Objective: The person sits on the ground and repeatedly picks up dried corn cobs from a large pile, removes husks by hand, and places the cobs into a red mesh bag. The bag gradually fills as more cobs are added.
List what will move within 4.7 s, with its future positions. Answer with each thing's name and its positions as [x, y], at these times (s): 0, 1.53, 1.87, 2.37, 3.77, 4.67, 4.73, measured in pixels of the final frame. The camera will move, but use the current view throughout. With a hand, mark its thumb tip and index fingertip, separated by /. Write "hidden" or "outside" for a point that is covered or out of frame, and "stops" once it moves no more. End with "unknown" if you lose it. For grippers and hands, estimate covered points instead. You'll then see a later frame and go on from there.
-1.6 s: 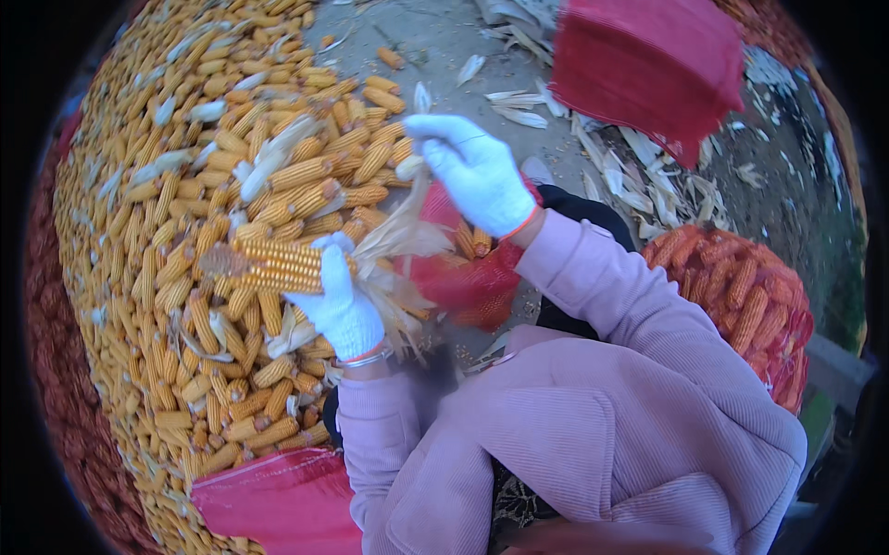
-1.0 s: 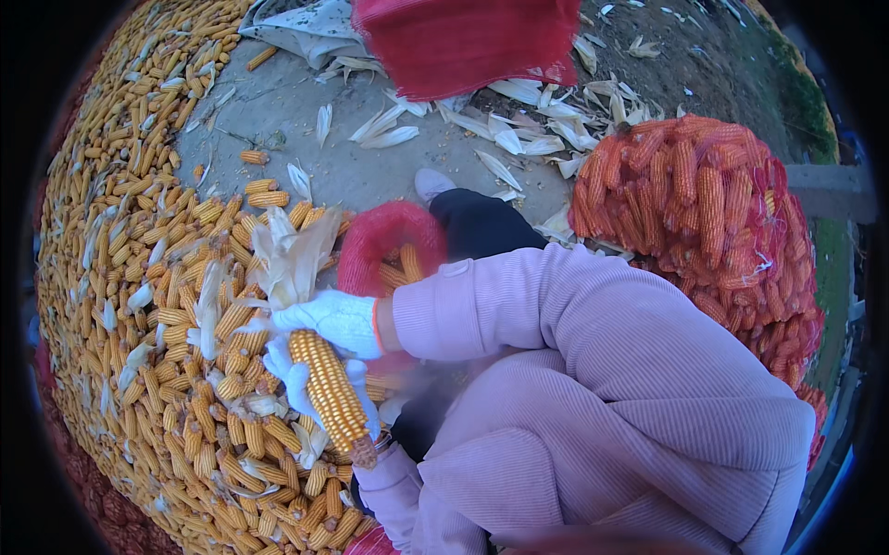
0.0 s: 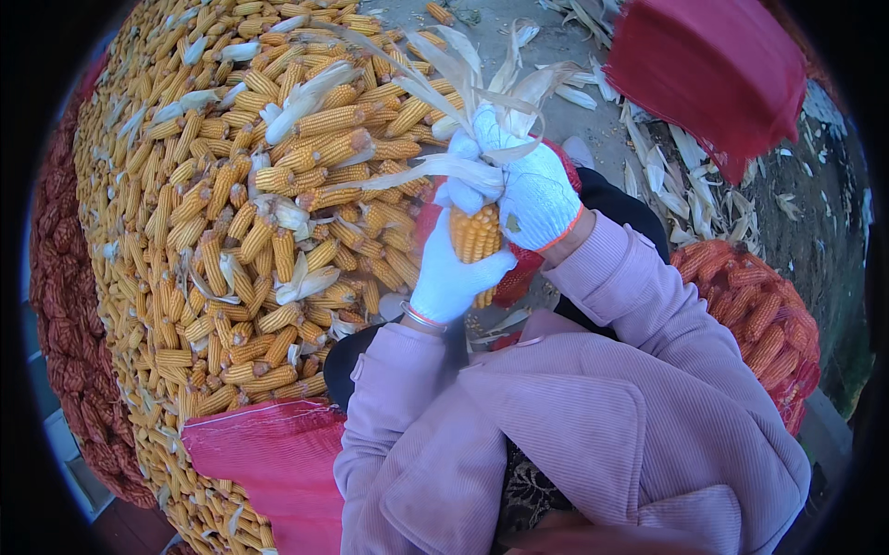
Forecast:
yellow corn cob: [475, 243] [403, 215] [468, 212] [519, 203] stops
dry corn husk: [479, 111] [655, 115] hidden hidden hidden hidden hidden
yellow corn cob: [313, 283] [313, 283] [313, 283] [313, 283] [317, 273] [298, 262] [290, 260]
dry corn husk: [303, 286] [303, 286] [303, 286] [303, 286] [296, 288] [267, 285] [253, 281]
red mesh bag: [500, 236] [500, 236] [500, 236] [497, 214] stops
left hand: [510, 258]/[479, 198] [382, 195]/[386, 188] [458, 199]/[445, 185] [469, 221]/[405, 210] [323, 264]/[327, 283] [282, 260]/[282, 254] [277, 254]/[275, 248]
right hand: [488, 112]/[462, 152] [695, 100]/[716, 108] [539, 193]/[527, 140] [541, 217]/[514, 183] [541, 198]/[533, 168] [485, 200]/[475, 173] [468, 208]/[458, 181]

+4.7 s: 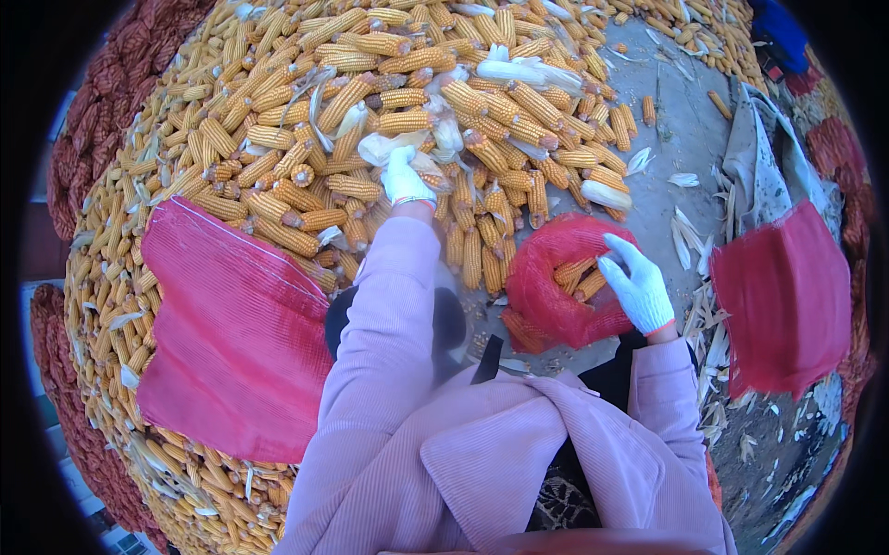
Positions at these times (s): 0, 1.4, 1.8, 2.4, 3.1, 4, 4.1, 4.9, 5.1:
yellow corn cob: [415, 165] [547, 236] [570, 270] [610, 280] [561, 297] [548, 294] [551, 280] [545, 321] [569, 313]
dry corn husk: [385, 148] [600, 173] [640, 236] [609, 214] [543, 169] [490, 155] [489, 143] [598, 223] [655, 202]
left hand: [407, 150]/[406, 144] [500, 207]/[528, 210] [540, 244]/[545, 223] [463, 171]/[450, 158] [492, 170]/[537, 199] [475, 163]/[478, 196] [484, 153]/[513, 170] [583, 286]/[568, 286] [586, 304]/[585, 287]
right hand: [604, 264]/[608, 239] [542, 282]/[567, 242] [544, 274]/[566, 242] [598, 279]/[582, 263] [548, 337]/[541, 274] [549, 338]/[513, 322] [549, 304]/[515, 297] [578, 259]/[560, 256] [613, 238]/[592, 227]

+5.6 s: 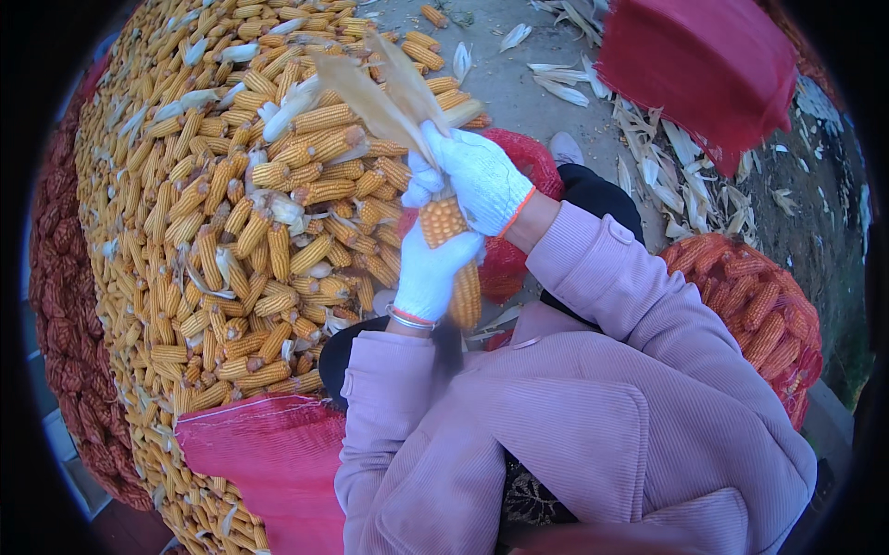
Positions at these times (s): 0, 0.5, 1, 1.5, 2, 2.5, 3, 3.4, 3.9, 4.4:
yellow corn cob: [453, 261] [478, 246] [509, 288] [447, 230] [484, 208] [497, 203] [497, 203] [497, 203] [497, 203] hidden
dry corn husk: [389, 97] [449, 113] [483, 241] hidden hidden hidden hidden hidden hidden hidden
yellow corn cob: [285, 211] [285, 211] [285, 211] [285, 211] [285, 211] [285, 211] [285, 211] [285, 206] [266, 201] [289, 169]
dry corn husk: [285, 211] [285, 211] [285, 211] [285, 211] [285, 211] [285, 211] [285, 211] [285, 206] [264, 199] [304, 186]
left hand: [474, 237]/[470, 222] [500, 266]/[489, 229] [503, 294]/[505, 251] [466, 222]/[444, 202] [374, 204]/[355, 199] [384, 199]/[367, 196] [331, 205]/[333, 209] [295, 198]/[300, 208] [269, 192]/[281, 192] [274, 200]/[302, 173]
right hand: [423, 128]/[411, 153] [472, 128]/[475, 178] [512, 207]/[500, 221] [633, 154]/[631, 102] [500, 212]/[470, 192] [544, 190]/[584, 178] [521, 174]/[520, 145] [500, 180]/[494, 154] [485, 185]/[478, 162] [414, 168]/[402, 152]

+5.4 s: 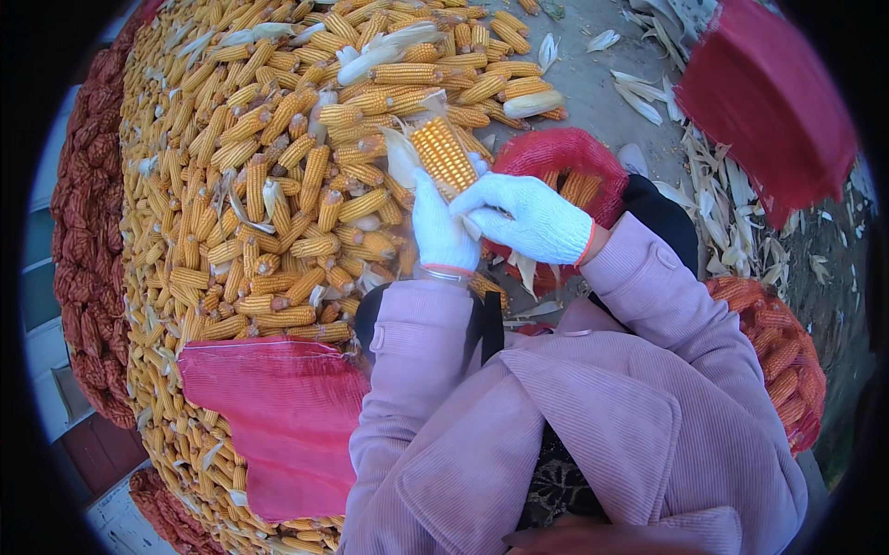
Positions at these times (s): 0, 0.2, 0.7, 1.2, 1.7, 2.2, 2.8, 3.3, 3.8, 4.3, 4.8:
yellow corn cob: [444, 160] [443, 160] [503, 172] [533, 111] [449, 174] [469, 183] [463, 162] [580, 195] stops
dry corn husk: [469, 222] [482, 206] [501, 234] [499, 202] [508, 259] [623, 205] [722, 160] [690, 166] stops
left hand: [413, 168]/[450, 152] [411, 166]/[432, 153] [464, 167]/[460, 149] [411, 166]/[378, 162] [495, 174]/[467, 149] [505, 191]/[502, 190] [480, 163]/[477, 155] [494, 185]/[493, 176] [317, 183]/[326, 173] [359, 152]/[365, 149] [446, 149]/[442, 146]
right hand: [475, 216]/[461, 200] [501, 164]/[499, 149] [480, 203]/[478, 173] [501, 155]/[517, 114] [466, 213]/[467, 173] [491, 286]/[482, 272] [734, 146]/[752, 126] [587, 215]/[570, 181] [471, 157]/[463, 127] [606, 130]/[647, 111] [613, 195]/[649, 194]

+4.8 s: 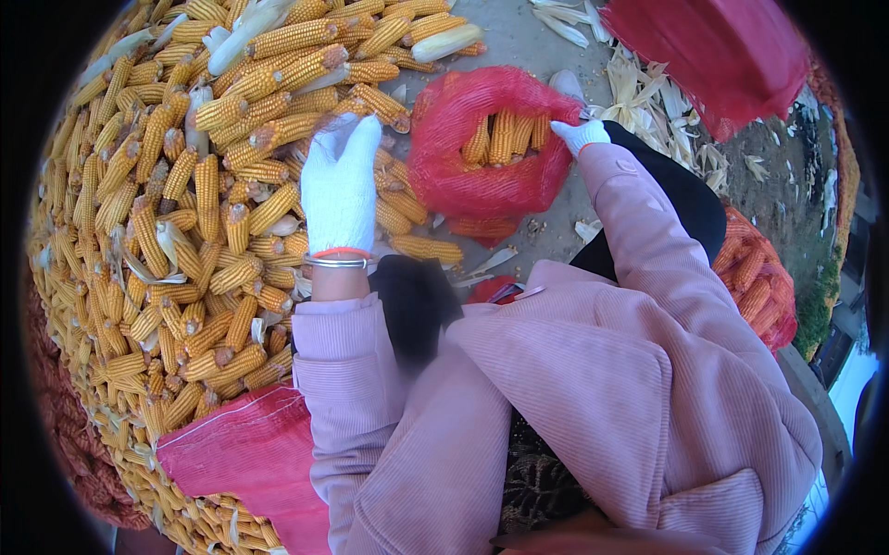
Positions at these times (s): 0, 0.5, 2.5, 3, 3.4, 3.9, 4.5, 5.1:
red mesh bag: [493, 150] [485, 147] [502, 151] [488, 142] [481, 145] [477, 140] stops
handful of yellow corn cobs: [288, 130] [288, 130] [288, 130] [288, 130] [273, 136] [226, 172] [219, 99] [218, 95]
left hand: [372, 120]/[360, 116] [434, 162]/[376, 167] [449, 135]/[421, 90] [394, 115]/[382, 96] [304, 118]/[286, 136] [225, 147]/[233, 171] [232, 76]/[232, 80] [246, 82]/[230, 96]
right hand: [550, 127]/[586, 119] [547, 128]/[537, 127] [575, 124]/[567, 115] [565, 136]/[557, 127] [556, 138]/[551, 127] [549, 125]/[544, 116] stops

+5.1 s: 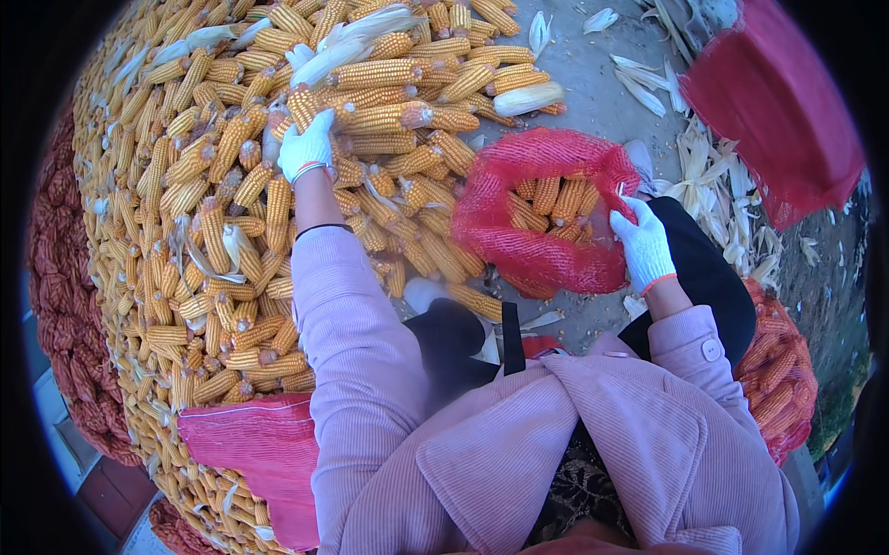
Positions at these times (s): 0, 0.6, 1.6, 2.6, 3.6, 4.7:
red mesh bag: [546, 211] [548, 208] [562, 213] [559, 211] [574, 218] [565, 211]
handful of yellow corn cobs: [299, 115] [303, 116] [575, 222] [575, 222] hidden hidden
handful of yellow corn cobs: hidden [382, 143] [327, 161] [391, 155] [561, 236] [582, 212]
yellow corn cob: hidden hidden hidden hidden [432, 167] [417, 178]
left hand: [328, 109]/[310, 116] [333, 124]/[317, 121] [384, 124]/[358, 148] [426, 153]/[380, 165] [571, 236]/[578, 216] [431, 173]/[430, 176]
right hand: [613, 215]/[614, 201] [619, 206]/[617, 199] [624, 212]/[621, 201] [614, 214]/[613, 203] [640, 208]/[633, 198] [627, 212]/[623, 203]

